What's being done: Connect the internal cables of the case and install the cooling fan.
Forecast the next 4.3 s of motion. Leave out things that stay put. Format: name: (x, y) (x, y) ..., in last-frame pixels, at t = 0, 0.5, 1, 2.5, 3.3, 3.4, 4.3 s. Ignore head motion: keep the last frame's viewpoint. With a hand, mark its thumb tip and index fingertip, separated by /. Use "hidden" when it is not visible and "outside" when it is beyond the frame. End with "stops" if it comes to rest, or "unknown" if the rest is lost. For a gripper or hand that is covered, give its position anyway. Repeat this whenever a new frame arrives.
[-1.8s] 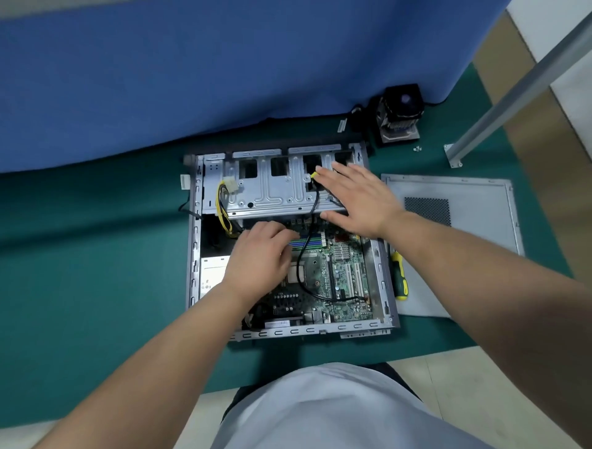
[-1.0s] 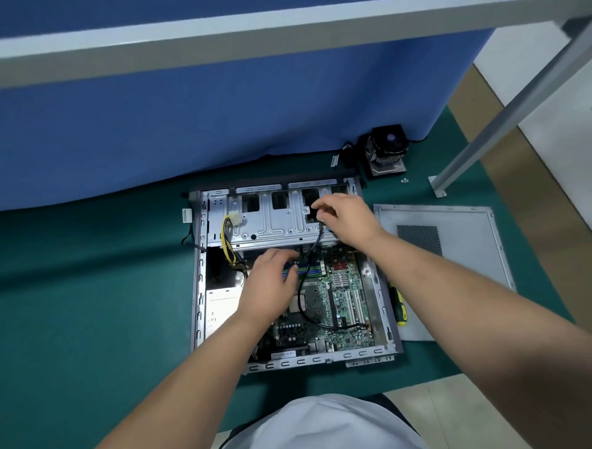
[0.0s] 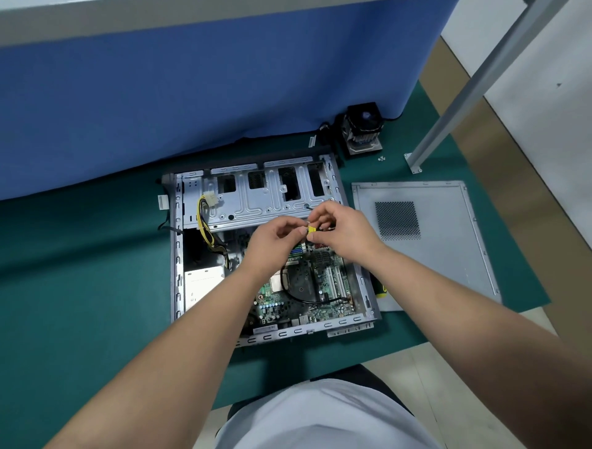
black cable with yellow connector: (309, 231) (308, 257) (316, 263) (333, 239) stops
left hand: (305, 231)/(306, 227) (310, 258)/(311, 252) (315, 263)/(321, 256) (336, 239)/(328, 235) (339, 241)/(329, 218) (339, 241)/(330, 217) (340, 233)/(328, 215)
right hand: (307, 238)/(310, 222) (297, 203)/(290, 180) (291, 202)/(281, 178) stops

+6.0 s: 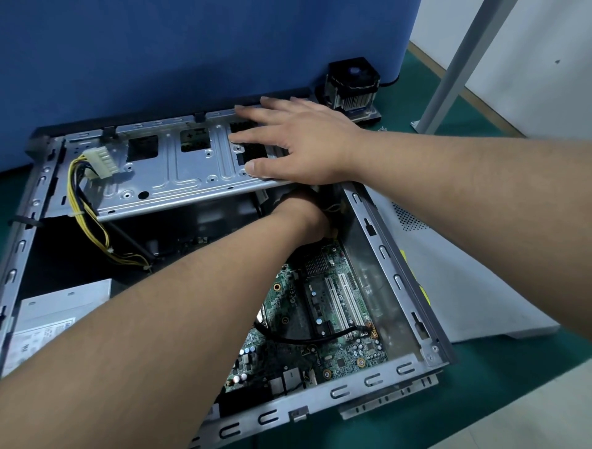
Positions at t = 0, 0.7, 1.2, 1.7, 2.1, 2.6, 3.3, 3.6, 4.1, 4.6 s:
right hand: (247, 162)/(231, 131) (248, 163)/(231, 131) (255, 155)/(231, 130) (257, 148)/(236, 130) (292, 164)/(297, 164) (305, 151)/(312, 159) (297, 157)/(300, 163) (300, 163)/(285, 155) (299, 154)/(287, 155) (288, 156)/(293, 162)

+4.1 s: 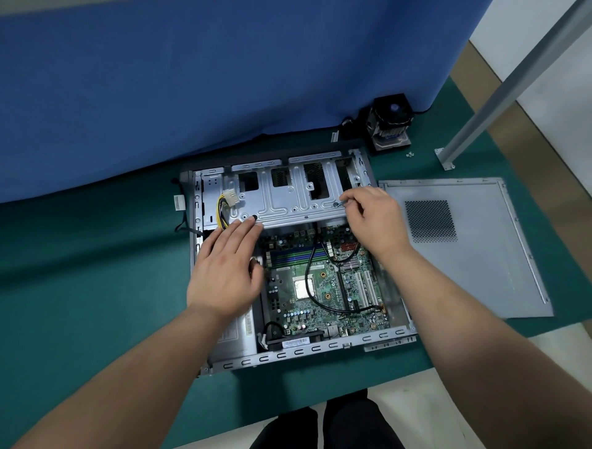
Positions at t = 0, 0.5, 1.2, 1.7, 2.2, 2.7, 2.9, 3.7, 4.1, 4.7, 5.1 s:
thin blue-green wire with small connector: (341, 204) (341, 204) (289, 249) (273, 252) (265, 258) (268, 259) (277, 262) (271, 230) (268, 228) hidden hidden
left hand: (253, 261)/(256, 224) (252, 261)/(255, 223) (267, 257)/(264, 237) (263, 260)/(258, 257) (262, 260)/(259, 258) (263, 259)/(262, 252) (245, 248)/(248, 231) (233, 241)/(244, 215) stops
right hand: (352, 201)/(343, 199) (344, 201)/(345, 201) (293, 242)/(291, 244) (282, 250)/(281, 241) (268, 257)/(263, 254) (267, 258)/(265, 254) (274, 260)/(275, 259) (273, 241)/(267, 234) stops

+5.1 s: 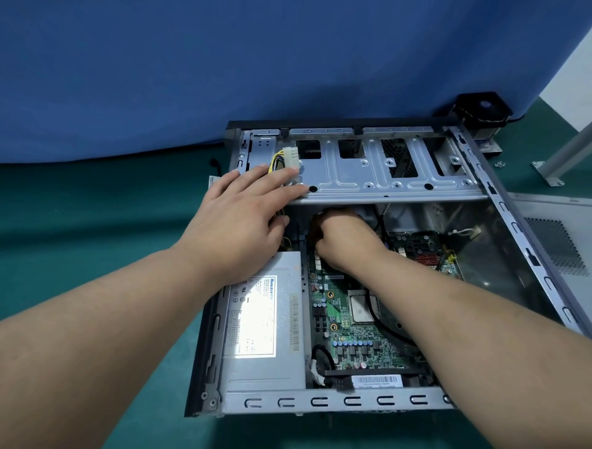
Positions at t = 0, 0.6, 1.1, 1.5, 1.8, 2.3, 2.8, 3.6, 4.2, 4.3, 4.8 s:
long thick black cable: (378, 322) (378, 322) (378, 322) (378, 322) (378, 322) (378, 322) (378, 319) (412, 273) (424, 288) (424, 291) (411, 282)
left hand: (281, 211)/(305, 178) (280, 210)/(305, 176) (279, 211)/(306, 177) (278, 211)/(306, 177) (278, 212)/(305, 178) (276, 212)/(305, 179) (276, 212)/(304, 179) (277, 216)/(301, 186) (413, 283)/(407, 272) (414, 282)/(407, 272) (393, 282)/(407, 253)
right hand: (322, 238)/(314, 233) (338, 266)/(318, 241) (335, 285)/(306, 245) (333, 290)/(305, 251) (374, 260)/(367, 248) (443, 292)/(444, 253) (393, 286)/(409, 284) (451, 329)/(415, 287) (458, 310)/(417, 269) (457, 313)/(418, 269) (456, 330)/(422, 302)

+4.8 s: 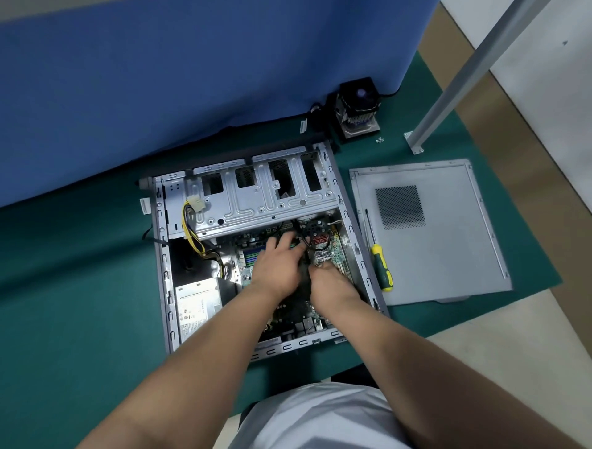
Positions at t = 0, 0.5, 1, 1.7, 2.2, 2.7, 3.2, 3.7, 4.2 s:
long thick black cable: (306, 262) (310, 263) (313, 259) (313, 266) (314, 272) (314, 273) (302, 249) stops
left hand: (293, 266)/(303, 241) (288, 259)/(305, 240) (281, 258)/(307, 238) (281, 261)/(309, 246) (278, 263)/(309, 246) (281, 266)/(306, 248) (291, 239)/(293, 228) (282, 252)/(297, 228) (275, 261)/(300, 231)
right hand: (327, 292)/(312, 275) (336, 295)/(321, 274) (341, 288)/(332, 264) (334, 298)/(319, 270) (338, 312)/(328, 292) (333, 314)/(325, 295) (311, 284)/(311, 259) (322, 292)/(309, 247) (326, 294)/(312, 248)

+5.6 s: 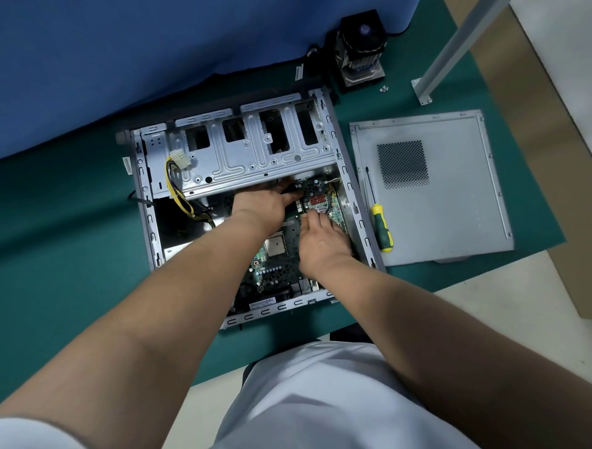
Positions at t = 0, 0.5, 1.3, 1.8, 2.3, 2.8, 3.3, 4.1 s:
long thick black cable: (298, 215) (304, 216) (310, 250) stops
thin black cable with white label: (129, 175) (129, 175) (129, 175) (119, 173) (165, 202) (259, 158) (253, 145) (254, 161)
left hand: (274, 206)/(305, 185) (287, 208)/(302, 186) (212, 220)/(216, 204) (146, 192)/(141, 189) (223, 228)/(231, 226) (219, 240)/(224, 225) (141, 222)/(157, 201) (196, 202)/(186, 176)
right hand: (307, 261)/(309, 216) (313, 260)/(304, 220) (321, 232)/(332, 236) (315, 227)/(334, 234) (216, 179)/(217, 204) (236, 126)/(234, 126) (286, 106)/(279, 126) (297, 155)/(286, 132)

